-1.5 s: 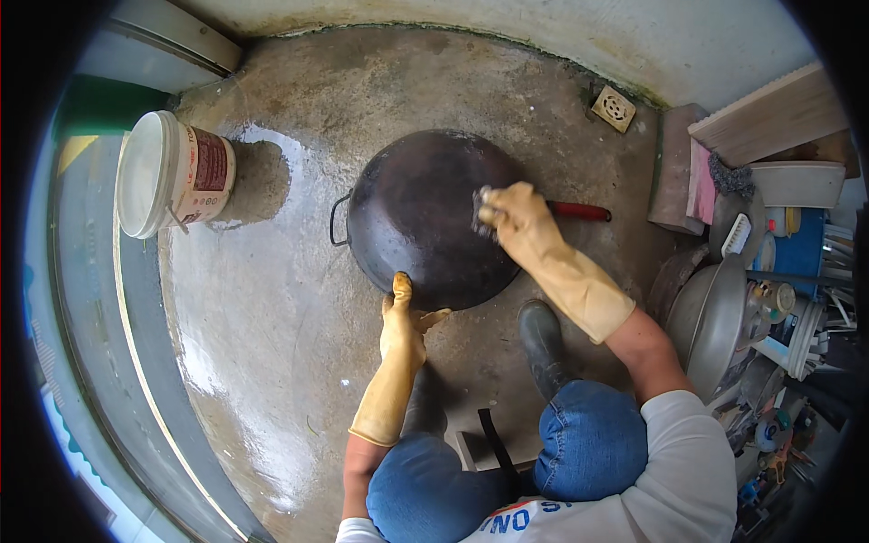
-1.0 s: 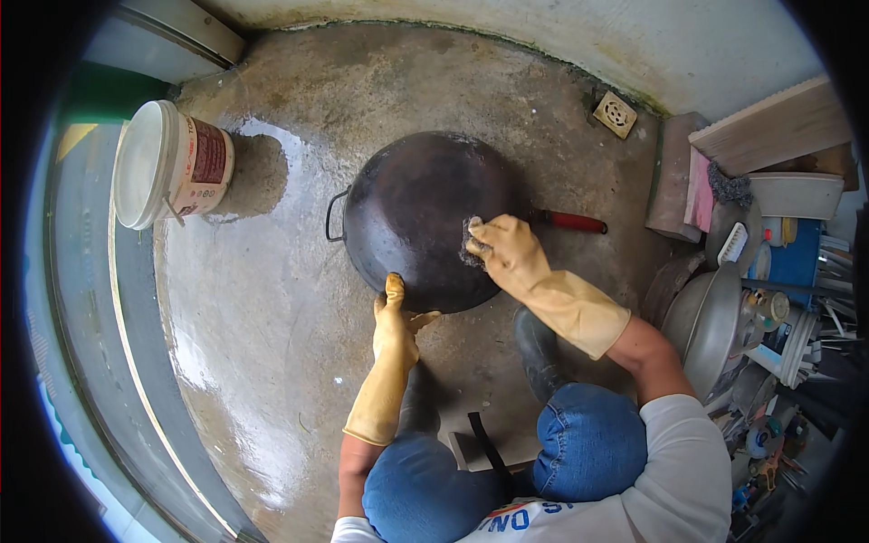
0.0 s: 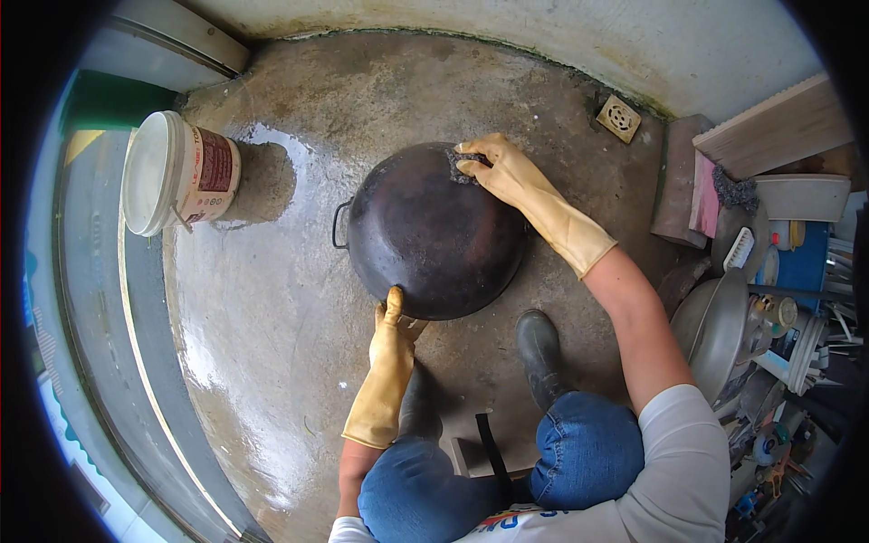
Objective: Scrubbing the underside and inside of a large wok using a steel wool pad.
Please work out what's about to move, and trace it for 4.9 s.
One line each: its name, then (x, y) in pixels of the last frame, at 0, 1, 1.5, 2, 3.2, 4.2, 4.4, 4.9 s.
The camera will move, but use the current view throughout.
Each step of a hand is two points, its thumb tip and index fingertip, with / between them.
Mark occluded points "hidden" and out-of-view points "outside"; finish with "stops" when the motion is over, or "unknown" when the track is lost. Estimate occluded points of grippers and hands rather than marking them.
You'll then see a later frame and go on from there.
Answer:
large black wok with red handle: (440, 231) (436, 234) (435, 232) (442, 229) (403, 228) (415, 219) stops
steel wool pad: (463, 164) (474, 180) (439, 165) (414, 199) (467, 235) (429, 247) (422, 239) (428, 194)
left hand: (394, 291)/(389, 296) (408, 296)/(391, 304) (410, 302)/(397, 296) (420, 300)/(401, 294) (323, 282)/(344, 271) (405, 284)/(410, 276) (416, 290)/(408, 279) (417, 287)/(415, 280)
right hand: (462, 163)/(465, 149) (476, 174)/(484, 168) (435, 169)/(440, 166) (413, 200)/(416, 189) (470, 232)/(463, 211) (424, 233)/(454, 238) (423, 214)/(448, 221) (423, 179)/(441, 189)

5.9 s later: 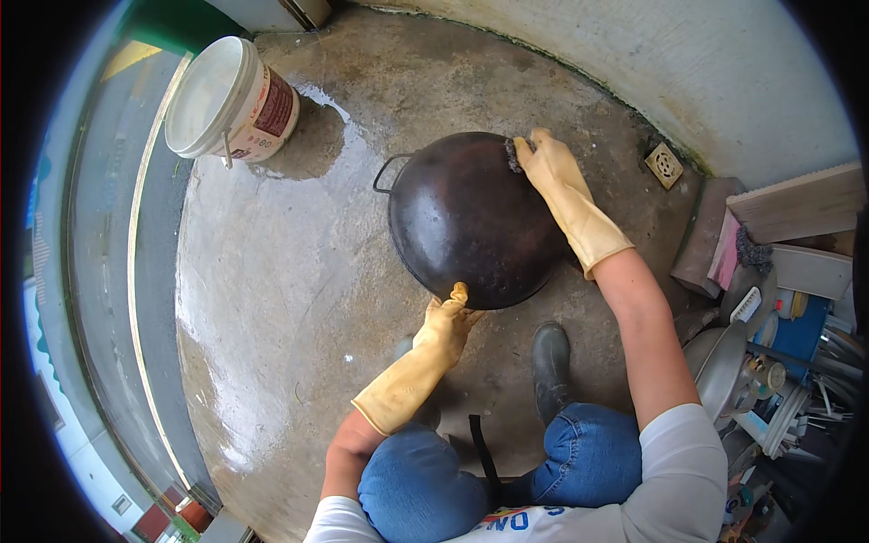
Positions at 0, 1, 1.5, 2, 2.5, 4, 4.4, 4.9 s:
large black wok with red handle: (477, 220) (480, 217) (478, 217) (479, 219) (476, 217) (477, 209) (474, 213) (373, 139)
steel wool pad: (516, 155) (547, 240) (543, 235) (537, 198) (487, 262) (487, 273) (569, 253) (620, 248)
left hand: (464, 283)/(461, 274) (378, 233)/(393, 239) (378, 197)/(401, 211) (387, 229)/(414, 228) (425, 254)/(438, 234) (419, 252)/(442, 229) (384, 216)/(403, 233) (231, 94)/(261, 115)
right hand: (520, 143)/(532, 144) (547, 231)/(556, 233) (538, 228)/(545, 223) (534, 189)/(548, 181) (493, 266)/(475, 247) (502, 286)/(481, 270) (578, 247)/(571, 231) (625, 246)/(631, 229)

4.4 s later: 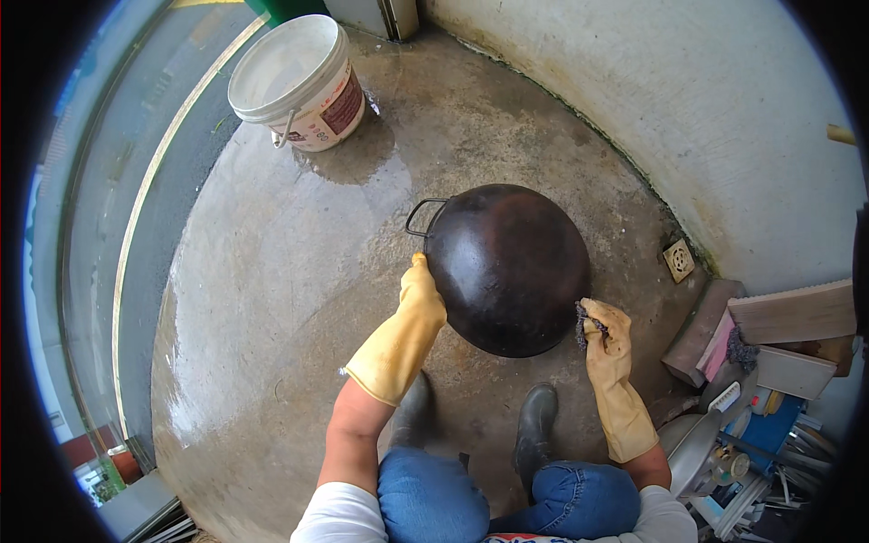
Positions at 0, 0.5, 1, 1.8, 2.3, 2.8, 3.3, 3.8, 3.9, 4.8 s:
large black wok with red handle: (506, 270) (482, 199) (549, 230) (575, 286) (558, 288) (575, 257) (522, 261) (516, 264) (511, 267) (491, 269)
steel wool pad: (585, 326) (638, 331) (614, 307) (574, 302) (580, 306) (609, 312) (547, 344) (526, 351) (544, 355) (523, 298)
left hand: (419, 249)/(429, 270) (354, 84)/(363, 116) (473, 174)/(436, 181) (564, 313)/(551, 318) (557, 328)/(547, 335) (561, 333)/(546, 328) (501, 360)/(493, 346) (511, 366)/(524, 320) (502, 369)/(515, 327) (498, 379)/(510, 348)
right hand: (593, 322)/(592, 307) (636, 329)/(646, 316) (616, 306)/(634, 288) (583, 291)/(588, 282) (584, 302)/(588, 296) (605, 314)/(607, 309) (550, 339)/(558, 331) (530, 351)/(532, 345) (541, 351)/(541, 347) (546, 322)/(566, 307)

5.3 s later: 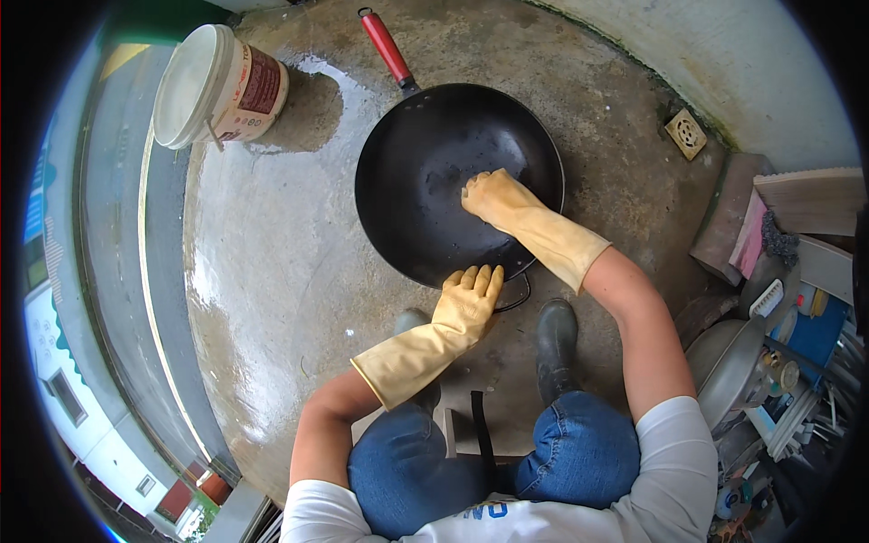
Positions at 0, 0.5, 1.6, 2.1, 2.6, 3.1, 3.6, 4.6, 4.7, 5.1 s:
steel wool pad: (471, 194) (505, 236) (492, 275) (493, 270) (480, 269) (484, 265) (482, 276) (494, 242) (505, 235) (577, 236)
left hand: (492, 309)/(497, 268) (402, 271)/(389, 257) (412, 258)/(416, 266) (412, 253)/(416, 260) (409, 253)/(415, 260) (402, 246)/(410, 260) (406, 244)/(413, 262) (396, 242)/(404, 255) (382, 251)/(385, 259) (509, 314)/(502, 270)
right hand: (484, 200)/(475, 189) (508, 242)/(499, 227) (478, 276)/(487, 277) (483, 268)/(484, 272) (474, 266)/(480, 270) (469, 263)/(470, 267) (490, 275)/(497, 278) (509, 240)/(508, 238) (521, 231)/(524, 223) (601, 242)/(606, 235)

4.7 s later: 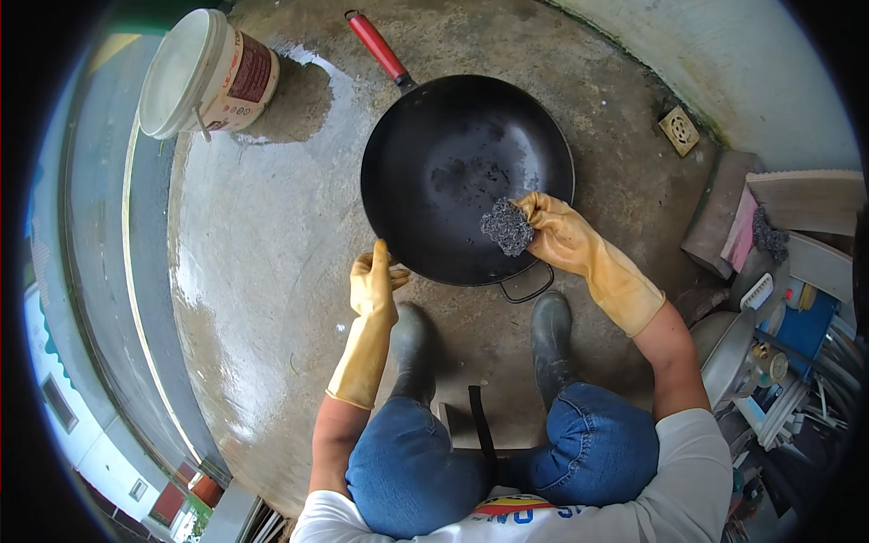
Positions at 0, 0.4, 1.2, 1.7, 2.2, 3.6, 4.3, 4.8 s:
large black wok with red handle: (467, 179) (468, 179) (456, 110) (441, 65) (475, 147) (533, 235) (516, 254) (512, 244)
steel wool pad: (506, 227) (580, 229) (620, 148) hidden (328, 296) outside (606, 11) outside
left hand: (379, 241)/(380, 250) (508, 306)/(503, 262) (509, 175)/(487, 184) (141, 122)/(201, 95) (234, 185)/(321, 181) (276, 138)/(363, 215) (262, 135)/(345, 234) (271, 145)/(347, 224)
right hand: (524, 222)/(528, 215) (602, 235)/(608, 228) (637, 166)/(649, 157) unknown

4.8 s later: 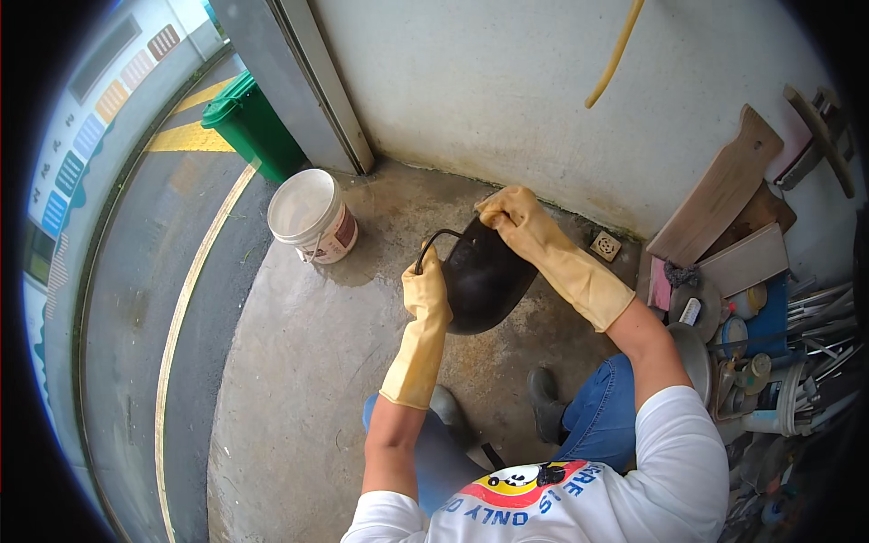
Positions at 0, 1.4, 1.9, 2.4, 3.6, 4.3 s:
steel wool pad: (486, 208) (484, 230) (487, 222) (476, 218) (490, 238) (489, 236)
right hand: (495, 213)/(490, 216) (478, 239)/(481, 225) (476, 222)/(486, 218) (472, 230)/(474, 221) (503, 243)/(483, 239) (477, 261)/(481, 244)

